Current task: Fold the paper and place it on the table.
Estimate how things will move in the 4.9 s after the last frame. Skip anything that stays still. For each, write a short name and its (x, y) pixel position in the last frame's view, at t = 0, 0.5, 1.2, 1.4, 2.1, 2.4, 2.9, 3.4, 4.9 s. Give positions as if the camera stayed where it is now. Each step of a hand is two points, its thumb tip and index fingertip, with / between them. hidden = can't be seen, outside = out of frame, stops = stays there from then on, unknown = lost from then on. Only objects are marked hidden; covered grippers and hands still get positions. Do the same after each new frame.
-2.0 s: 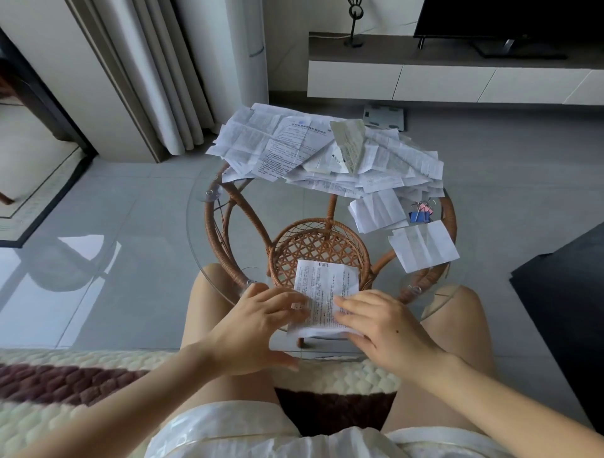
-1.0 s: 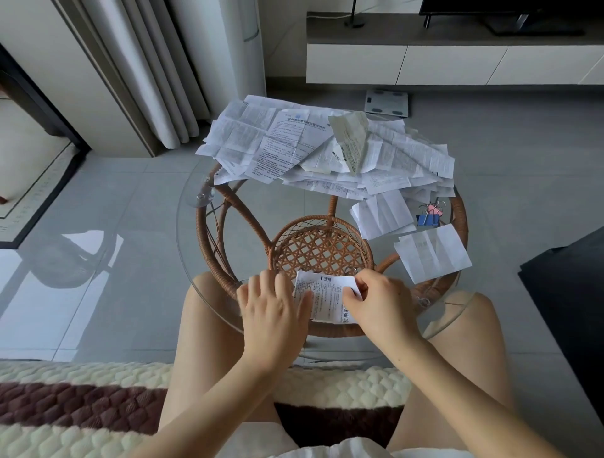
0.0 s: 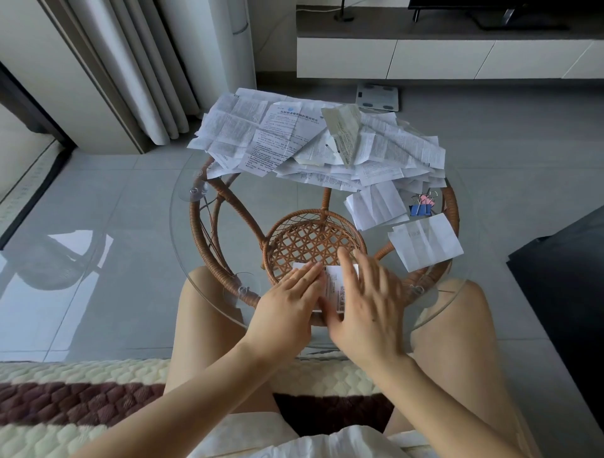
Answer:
small white printed leaflet: (331, 287) (331, 290) (372, 335) (429, 271) (439, 243) (436, 247) (434, 244) (442, 243) (427, 248)
small cream paper slip: (343, 131) (343, 131) (343, 131) (343, 131) (343, 131) (343, 131) (343, 131) (343, 131) (322, 115)
left hand: (300, 314)/(319, 279) (286, 303)/(319, 280) (342, 315)/(326, 326) (391, 244)/(377, 272) (397, 235)/(391, 228) (393, 263)/(408, 252) (418, 260)/(419, 236) (419, 258)/(423, 232) (295, 120)/(296, 140)
right hand: (326, 300)/(343, 254) (360, 299)/(340, 260) (385, 311)/(380, 316) (437, 254)/(430, 248) (437, 222)/(455, 235) (436, 220)/(445, 222) (435, 244)/(421, 231) (411, 198)/(419, 197) (337, 148)/(355, 156)

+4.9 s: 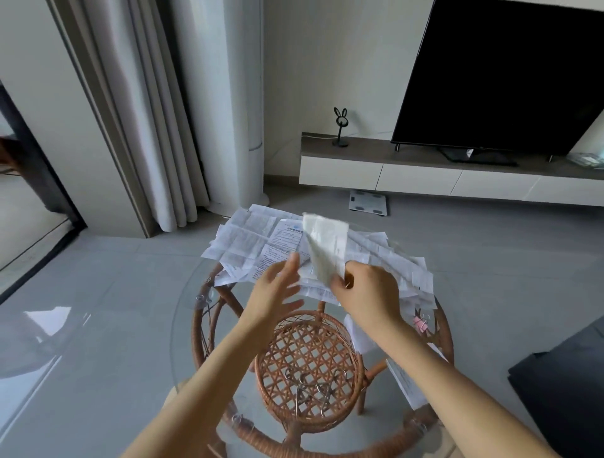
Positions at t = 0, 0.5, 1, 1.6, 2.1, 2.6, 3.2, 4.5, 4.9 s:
small cream paper slip: (326, 247) (313, 330) (317, 432) (316, 412) (307, 406) (298, 397) (300, 395) (308, 398) (320, 388)
left hand: (304, 257)/(302, 265) (294, 332)/(300, 330) (287, 421)/(292, 419) (296, 449)/(305, 441) (301, 407)/(289, 418) (302, 435)/(311, 415) (303, 439)/(309, 416) (297, 416)/(294, 363) (311, 383)/(308, 387)
right hand: (338, 276)/(355, 290) (327, 347)/(319, 350) (346, 407)/(320, 402) (329, 413)/(326, 414) (314, 397)/(330, 406) (310, 401)/(330, 406) (310, 395)/(330, 401) (321, 403)/(317, 364) (332, 380)/(332, 374)

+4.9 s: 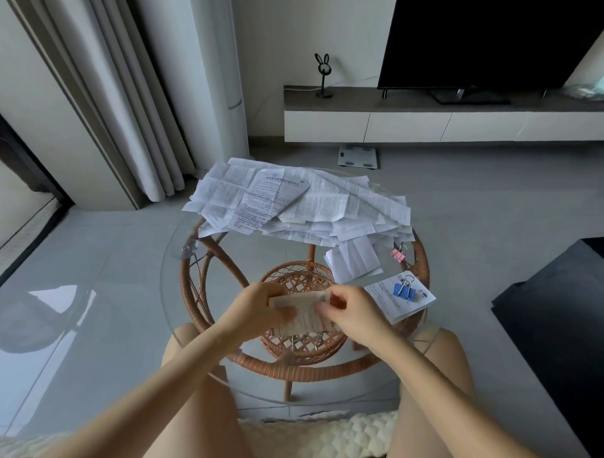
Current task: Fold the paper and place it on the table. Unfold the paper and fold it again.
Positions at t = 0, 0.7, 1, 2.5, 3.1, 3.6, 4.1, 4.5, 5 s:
small cream paper slip: (302, 313) (360, 257) (363, 258) (353, 260) stops
pink binder clips: (398, 255) (399, 253) (399, 252) (371, 259) stops
long white printed leaflet: (365, 197) (365, 197) (365, 197) (325, 190) (353, 169) (392, 138) (275, 204) (255, 249) (286, 294)
left hand: (293, 309)/(290, 311) (341, 262)/(348, 258) (344, 272)/(361, 260) (305, 218)/(313, 215) (294, 237)/(295, 222) (279, 220)/(281, 205) (84, 182)/(91, 173) (154, 277)/(188, 216) (273, 345)/(274, 323)
right hand: (313, 305)/(313, 301) (371, 246)/(384, 254) (403, 240)/(403, 247) (365, 187)/(355, 187) (427, 125)/(407, 127) (524, 56)/(492, 59) (407, 157)/(430, 136) (325, 279)/(338, 278) (339, 333)/(332, 338)

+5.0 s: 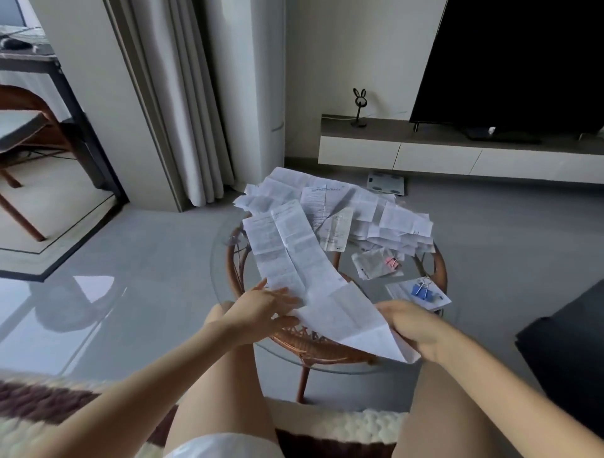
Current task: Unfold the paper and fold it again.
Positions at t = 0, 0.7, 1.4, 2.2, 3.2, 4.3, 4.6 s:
long white printed leaflet: (316, 280) (321, 295) (309, 292) (327, 311) (325, 317) stops
left hand: (302, 320)/(303, 305) (287, 319)/(259, 332) (296, 290)/(287, 262) (271, 276)/(270, 266) (310, 313)/(314, 298) (303, 310)/(308, 293) (303, 310)/(308, 293)
right hand: (360, 314)/(353, 319) (336, 275)/(335, 259) (325, 262)/(337, 266) (310, 275)/(332, 258) (296, 268)/(314, 262) stops

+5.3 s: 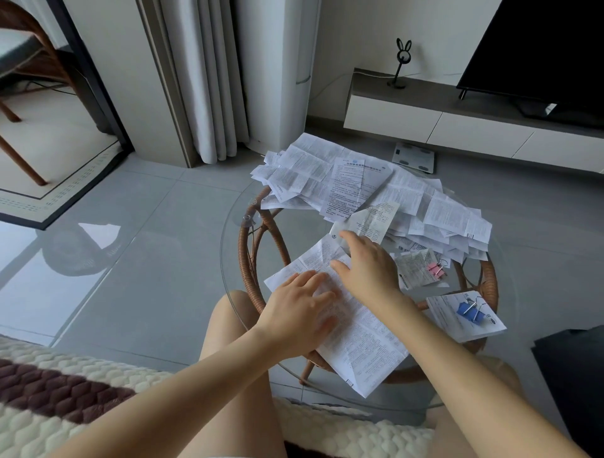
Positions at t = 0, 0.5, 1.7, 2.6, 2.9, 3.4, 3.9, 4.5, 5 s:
long white printed leaflet: (347, 319) (342, 313) (352, 317) (345, 311) (339, 307) (348, 322) (348, 338) (336, 329) (340, 326)
left hand: (331, 318)/(332, 299) (332, 321)/(330, 300) (354, 336)/(341, 289) (381, 391)/(396, 323) (389, 394)/(403, 327) (355, 408)/(362, 338) (324, 371)/(319, 376) (295, 328)/(279, 336) (333, 330)/(331, 312)
right hand: (332, 258)/(341, 232) (342, 349)/(345, 327) (372, 377)/(375, 334) (391, 384)/(395, 335) (400, 352)/(397, 331) (390, 413)/(400, 381) (384, 379)/(398, 405) (365, 320)/(386, 340) (367, 319)/(365, 315)

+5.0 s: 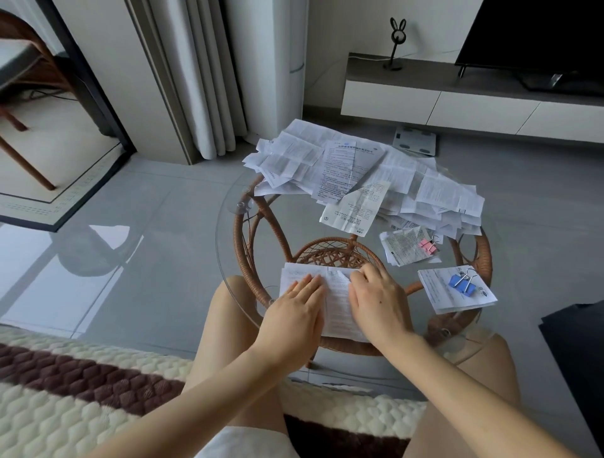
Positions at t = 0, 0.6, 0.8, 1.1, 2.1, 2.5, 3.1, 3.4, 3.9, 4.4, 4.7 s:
long white printed leaflet: (330, 302) (333, 302) (335, 301) (335, 300) (328, 301) (329, 303) (335, 322) (343, 283) (343, 305) (342, 291) (342, 288)
left hand: (322, 306)/(322, 289) (327, 303)/(322, 283) (326, 301)/(322, 281) (338, 309)/(329, 269) (296, 314)/(307, 290) (331, 357)/(332, 331) (321, 326)/(307, 335) (315, 261)/(304, 276) (287, 279)/(300, 274) (317, 295)/(308, 312) (307, 288)/(298, 311)
right hand: (358, 295)/(355, 292) (355, 291)/(356, 285) (355, 292)/(356, 286) (357, 288)/(360, 282) (371, 333)/(353, 289) (359, 332)/(352, 297) (351, 355)/(348, 329) (391, 268)/(399, 234) (391, 328)/(355, 307) (366, 302)/(375, 304) (369, 301)/(380, 314)

